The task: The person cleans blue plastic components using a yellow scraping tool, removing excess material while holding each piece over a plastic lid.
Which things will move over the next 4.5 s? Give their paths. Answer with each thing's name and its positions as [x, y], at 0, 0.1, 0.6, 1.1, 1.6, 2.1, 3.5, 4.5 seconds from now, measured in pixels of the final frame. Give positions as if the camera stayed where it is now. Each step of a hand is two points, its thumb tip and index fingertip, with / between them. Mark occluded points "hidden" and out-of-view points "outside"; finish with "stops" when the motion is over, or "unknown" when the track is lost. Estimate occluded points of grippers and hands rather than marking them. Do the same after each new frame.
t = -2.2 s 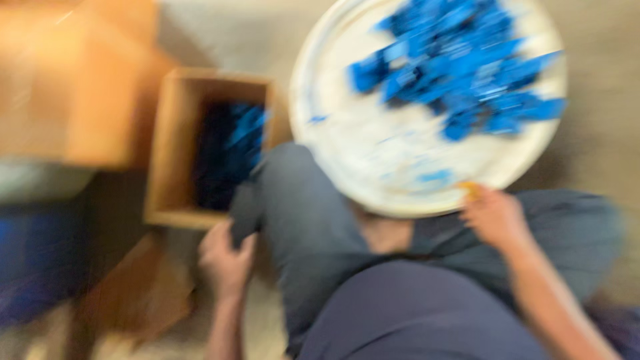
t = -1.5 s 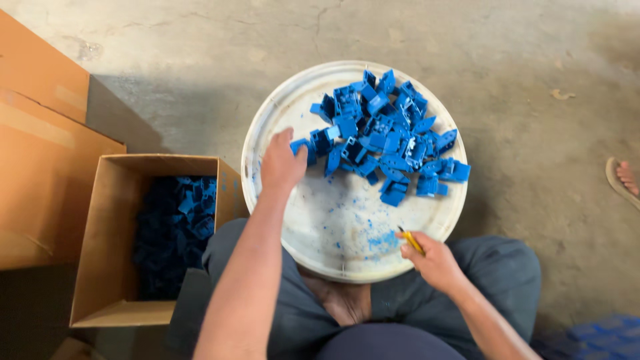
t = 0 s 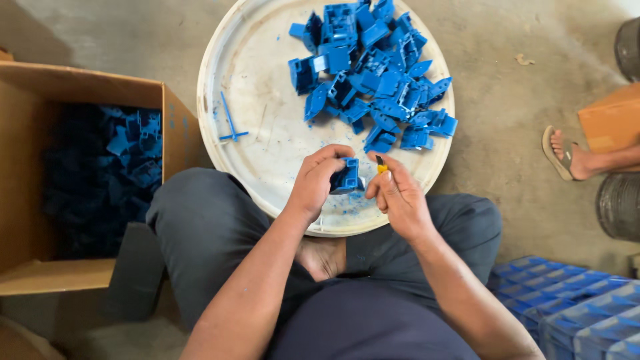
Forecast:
yellow scraping knife: [382, 168] [377, 170] [366, 184] [364, 186] [366, 185] [361, 188] [359, 192] [353, 211]
blue plastic component: [345, 176] [344, 186] [342, 191] [344, 195] [343, 196] [344, 198] [341, 199] [338, 198]
left hand: [342, 160]/[352, 158] [339, 154]/[349, 157] [337, 143]/[340, 158] [343, 147]/[341, 162] [342, 149]/[337, 164] [343, 151]/[337, 165] [341, 152]/[333, 164] [337, 151]/[330, 162]
right hand: [384, 174]/[370, 160] [378, 177]/[369, 159] [339, 217]/[354, 178] [335, 218]/[358, 183] [335, 219]/[361, 185] [334, 222]/[359, 189] [331, 222]/[358, 195] [328, 217]/[361, 217]

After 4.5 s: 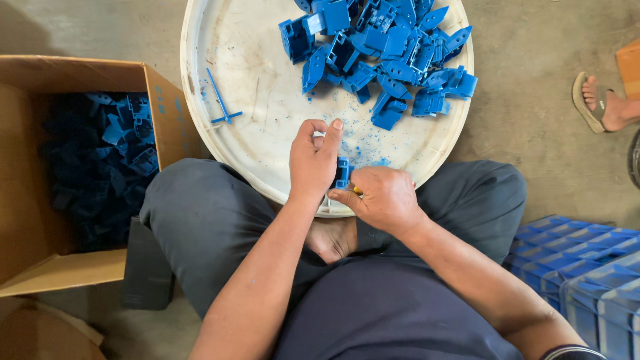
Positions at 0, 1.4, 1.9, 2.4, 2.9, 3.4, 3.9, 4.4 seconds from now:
yellow scraping knife: [357, 189] [370, 160] [369, 164] [366, 166] [365, 167] [364, 170] [358, 174] [364, 165]
blue plastic component: [341, 173] [347, 164] [347, 166] [345, 167] [343, 166] [345, 166] [345, 159] [343, 167]
left hand: [338, 123]/[331, 135] [335, 129]/[349, 152] [337, 130]/[351, 154] [336, 131]/[349, 154] [332, 132]/[346, 155] [331, 133]/[347, 156] [330, 133]/[340, 151] [328, 132]/[345, 156]
right hand: [330, 197]/[365, 195] [340, 183]/[369, 163] [337, 186]/[369, 168] [336, 181]/[365, 173] [337, 178]/[363, 176] [339, 179]/[357, 178] [340, 175]/[357, 185] [336, 184]/[361, 167]

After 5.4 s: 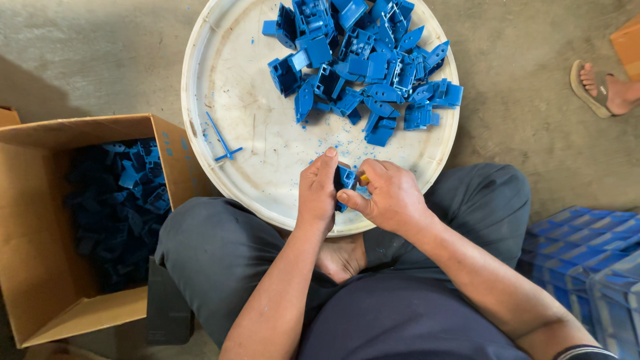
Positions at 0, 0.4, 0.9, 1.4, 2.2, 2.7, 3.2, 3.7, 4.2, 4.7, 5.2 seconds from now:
blue plastic component: [345, 182] [345, 179] [341, 176] [341, 174] [344, 172] [346, 172] [340, 171] [338, 165] [337, 165] [345, 174] [343, 176]
left hand: [330, 151]/[344, 174] [328, 151]/[333, 178] [320, 151]/[326, 177] [321, 148]/[327, 173] [326, 148]/[332, 172] [327, 148]/[330, 172] [322, 146]/[326, 169] [336, 162]/[331, 160] [338, 163]/[332, 161] [335, 151]/[334, 167] [330, 150]/[332, 170]
right hand: [337, 197]/[363, 181] [342, 196]/[363, 200] [340, 194]/[363, 170] [340, 196]/[366, 190] [340, 188]/[367, 172] [343, 186]/[368, 179] [336, 193]/[359, 183] [336, 188]/[365, 180] [337, 186]/[368, 188] [340, 187]/[364, 176] [337, 204]/[363, 173]

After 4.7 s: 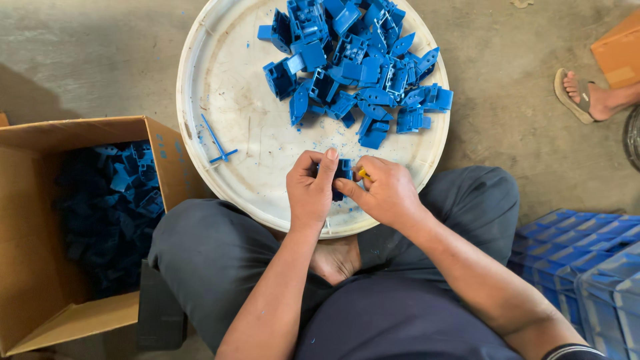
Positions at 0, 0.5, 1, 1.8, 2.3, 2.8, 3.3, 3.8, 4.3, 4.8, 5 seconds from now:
yellow scraping knife: [362, 174] [360, 175] [357, 178] [355, 182] [356, 179] [356, 184] [355, 176] [352, 183] [351, 192] [358, 182] [358, 176]
blue plastic component: [341, 175] [339, 178] [337, 182] [338, 180] [338, 178] [338, 179] [335, 178] [334, 178] [332, 176] [326, 166] [327, 166]
left hand: [331, 153]/[330, 169] [327, 152]/[328, 172] [325, 150]/[329, 171] [327, 148]/[328, 170] [326, 148]/[325, 171] [326, 147]/[326, 171] [321, 147]/[321, 171] [320, 145]/[322, 170] [316, 145]/[317, 169] [300, 149]/[304, 149] [301, 151]/[304, 148]
right hand: [337, 188]/[360, 178] [334, 204]/[359, 175] [331, 219]/[357, 178] [327, 213]/[356, 181] [329, 208]/[355, 180] [327, 208]/[356, 183] [329, 214]/[354, 178] [325, 213]/[353, 182] [324, 209]/[356, 191] [332, 193]/[356, 187] [332, 188]/[355, 180]

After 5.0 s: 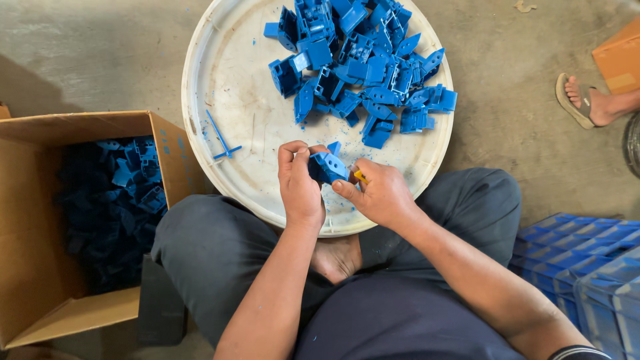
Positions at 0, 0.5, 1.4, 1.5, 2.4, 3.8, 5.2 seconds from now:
yellow scraping knife: [359, 176] [356, 180] [355, 159] [355, 156] hidden [354, 175] [348, 179]
left hand: [303, 150]/[306, 147] [303, 151]/[306, 147] [315, 145]/[324, 150] [320, 145]/[328, 153] [315, 142]/[321, 156] [323, 140]/[322, 156] [325, 140]/[319, 160]
right hand: [333, 187]/[356, 180] [334, 185]/[356, 186] [364, 156]/[367, 162] [360, 154]/[368, 156] [346, 194]/[354, 187] [331, 192]/[352, 177] [327, 194]/[350, 181]

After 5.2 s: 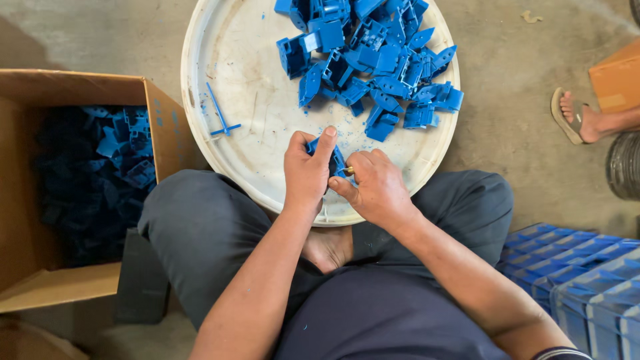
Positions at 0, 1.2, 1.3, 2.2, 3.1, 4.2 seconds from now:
yellow scraping knife: [350, 170] [379, 171] [379, 172] [382, 171] [372, 167] [351, 178]
blue plastic component: [332, 160] [334, 164] [334, 163] [332, 166] [336, 160] [331, 183]
left hand: [331, 129]/[321, 148] [338, 133]/[325, 151] [338, 133]/[326, 150] [336, 134]/[324, 152] [330, 136]/[331, 136] [336, 145]/[333, 142]
right hand: [328, 183]/[351, 173] [330, 197]/[361, 184] [329, 196]/[363, 186] [331, 195]/[364, 182] [349, 167]/[358, 165] [322, 213]/[351, 181]

